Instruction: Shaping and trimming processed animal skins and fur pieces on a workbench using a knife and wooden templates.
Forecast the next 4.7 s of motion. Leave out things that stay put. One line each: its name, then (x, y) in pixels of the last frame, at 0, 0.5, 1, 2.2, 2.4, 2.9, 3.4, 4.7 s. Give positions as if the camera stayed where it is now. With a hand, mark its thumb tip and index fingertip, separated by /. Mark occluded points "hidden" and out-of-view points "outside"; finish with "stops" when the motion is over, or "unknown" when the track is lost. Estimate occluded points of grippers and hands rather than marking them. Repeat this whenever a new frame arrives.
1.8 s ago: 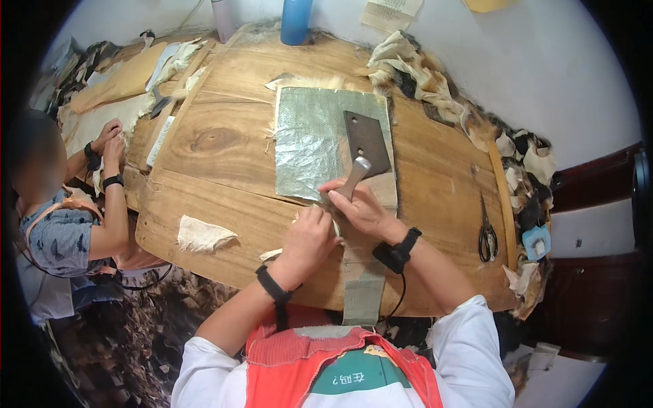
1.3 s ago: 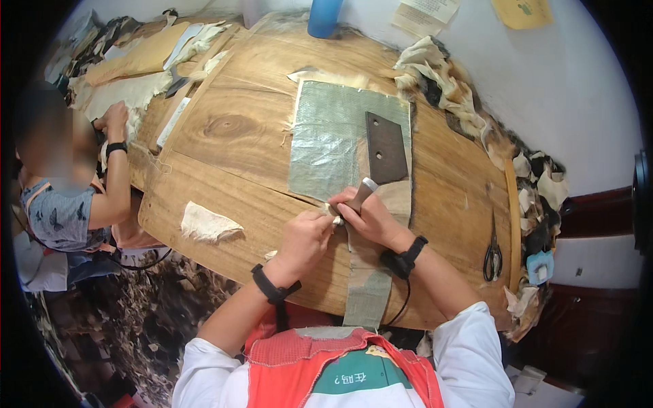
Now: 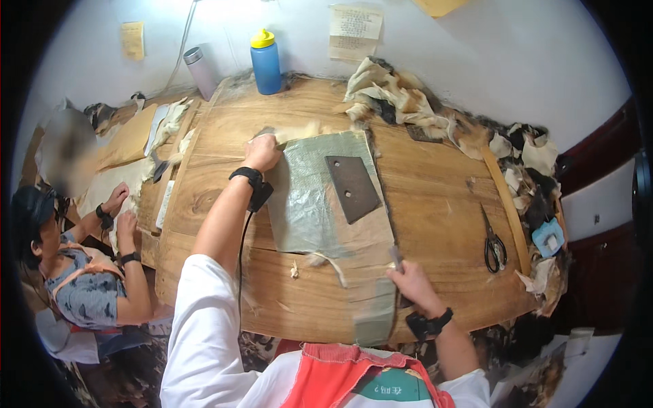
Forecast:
flared metal fur knife: (397, 263) (417, 196) (376, 186) (495, 280) (500, 294) (407, 278) (388, 266) (426, 216)
green and yellow pattern template: (321, 202) (346, 226) (348, 211) (377, 215) (363, 193) (356, 180) (344, 177) (344, 177)
long trimmed fur hide: (306, 133) (291, 179) (295, 189) (397, 249) stops
left hand: (277, 150)/(274, 146) (287, 227)/(279, 201) (362, 265)/(360, 220) (345, 234)/(339, 233) (329, 160)/(324, 164) (290, 201)/(297, 191) (312, 233)/(316, 205) (366, 275)/(372, 252)
right hand: (387, 271)/(397, 276) (416, 210)/(421, 204) (376, 210)/(379, 173) (485, 282)/(488, 287) (492, 292)/(497, 296) (412, 288)/(408, 273) (399, 273)/(393, 261) (417, 221)/(404, 226)

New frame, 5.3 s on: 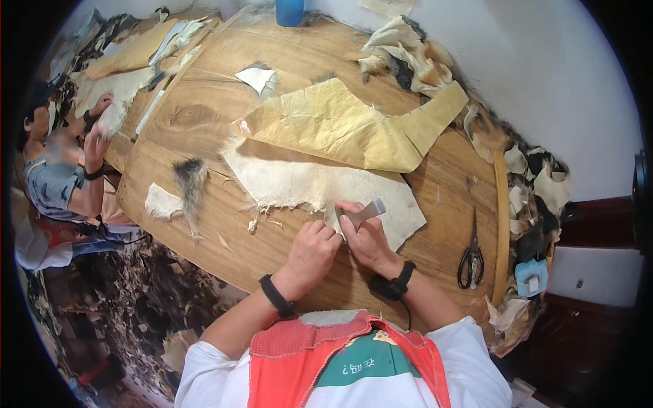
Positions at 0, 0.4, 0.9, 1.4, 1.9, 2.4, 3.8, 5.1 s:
flared metal fur knife: (365, 213) (366, 229) (354, 185) (369, 144) (320, 181) (342, 183) hidden (443, 227)
long trimmed fur hide: (321, 190) (321, 190) (321, 190) (315, 193) (285, 182) (285, 182) (285, 182) (318, 190)
left hand: (332, 247)/(335, 241) (331, 239)/(334, 235) (318, 228)/(321, 222) (332, 221)/(324, 205) (325, 227)/(324, 220) (318, 222)/(317, 209) (244, 220)/(220, 199) (225, 140)/(220, 118)
right hand: (345, 218)/(339, 205) (346, 229)/(342, 218) (333, 197)/(328, 189) (348, 156)/(334, 155) (310, 196)/(298, 193) (319, 200)/(306, 195) (442, 209)/(447, 198) (349, 238)/(367, 201)

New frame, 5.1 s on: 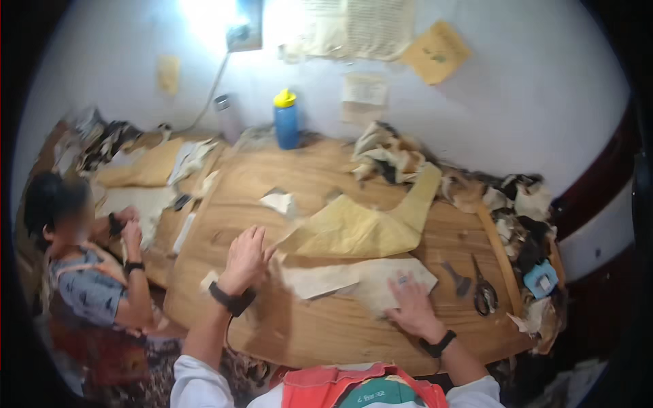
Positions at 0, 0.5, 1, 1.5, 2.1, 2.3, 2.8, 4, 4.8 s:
black fur piece: hidden hidden hidden hidden hidden hidden hidden (441, 107) (327, 185)
mottled brown fur scrap: hidden (515, 232) (510, 225) (511, 239) (511, 244) (510, 244) (503, 235) hidden (508, 240)
left hand: (272, 255)/(263, 237) (302, 326)/(297, 293) unknown
right hand: (386, 310)/(393, 279) (446, 255)/(449, 248) (512, 238)/(516, 237) (535, 249)/(534, 244) (524, 267)/(526, 266) (521, 274)/(523, 272) (512, 253)/(516, 245) (486, 103)/(479, 99) (366, 215)/(350, 203)

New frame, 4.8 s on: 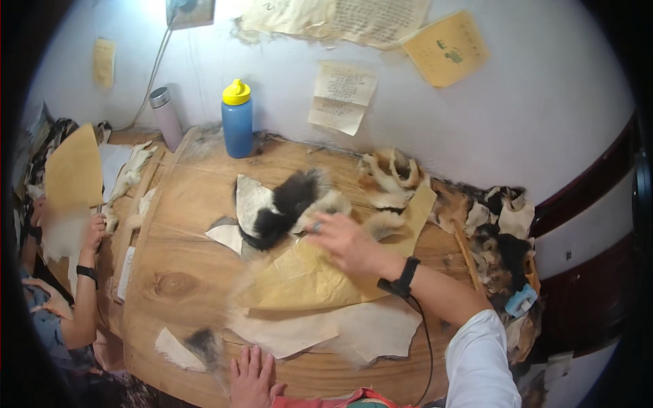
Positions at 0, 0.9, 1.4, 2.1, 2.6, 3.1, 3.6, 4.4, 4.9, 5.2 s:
long trimmed fur hide: (326, 328) (326, 328) (326, 328) (326, 328) (326, 328) (326, 328) (318, 328) (325, 289) (341, 326) (341, 326)
black fur piece: (278, 207) (379, 177) (399, 249) stops
cream and tan fur piece: (388, 173) (388, 173) (388, 173) (389, 172) (445, 151) (435, 201) (436, 198) (436, 198) (436, 198) (441, 194)
right hand: (329, 250)/(309, 237) (474, 123)/(463, 107) (472, 257)/(464, 249) (395, 190)/(398, 186) (484, 138)/(477, 139) (426, 193)/(426, 176) (374, 344)/(355, 334) (392, 267)/(390, 264) (421, 250)/(420, 253) (450, 205)/(454, 205)

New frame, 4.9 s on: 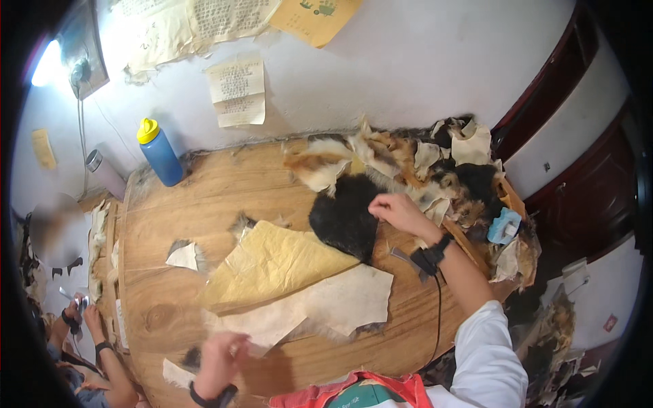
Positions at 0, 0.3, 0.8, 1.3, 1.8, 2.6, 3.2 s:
cream and tan fur piece: (381, 153) (386, 148) (406, 148) (324, 317) (324, 309) (373, 139) (373, 139)
orange and white fur piece: (317, 167) (317, 167) (317, 167) (317, 167) (317, 167) (321, 140) (287, 355)
left hand: (244, 343)/(245, 337) (287, 370)/(287, 363) (286, 371)/(285, 364) (269, 364)/(268, 347) (285, 369)/(276, 349) (289, 377)/(279, 352) (277, 380)/(270, 364)
right hand: (373, 210)/(374, 214) (396, 156)/(402, 154) (441, 121)/(430, 114) (366, 306)/(356, 290) (366, 294)/(363, 289) (343, 138)/(344, 134) (358, 361)/(344, 345)

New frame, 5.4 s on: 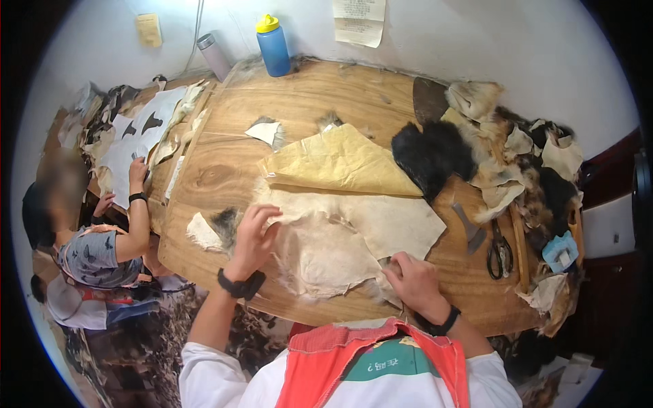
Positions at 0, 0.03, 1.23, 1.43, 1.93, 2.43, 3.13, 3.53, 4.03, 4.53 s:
flared metal fur knife: (468, 227) (468, 227) (468, 227) (468, 227) (468, 227) (468, 227) (457, 206) (497, 204) (523, 255) hidden
long trimmed fur hide: (357, 216) (357, 216) (354, 194) (352, 194) (352, 202) (352, 216) stops
orange and white fur piece: (324, 255) (325, 255) (351, 146) (349, 148) (336, 224) (342, 274) (340, 247) (350, 256) stops
long wooden ruler: (520, 248) (520, 248) (520, 248) (520, 248) (520, 248) (520, 248) (520, 248) (518, 237) (515, 225) (523, 229)
left hand: (280, 231)/(280, 219) (279, 238)/(282, 223) (302, 159)/(308, 145) (304, 154)/(308, 144) (275, 209)/(294, 197) (314, 246)/(324, 230) (304, 286)/(310, 280) (325, 279)/(312, 252) (350, 279)/(315, 253) (349, 274)/(305, 256)
right hand: (387, 273)/(392, 264) (386, 278)/(388, 265) (395, 169)/(388, 166) (390, 169)/(386, 167) (413, 228)/(408, 217) (481, 253)/(490, 237) (457, 216)/(460, 204) (492, 207)/(492, 199) (517, 258)/(526, 245) (524, 305)/(537, 290)

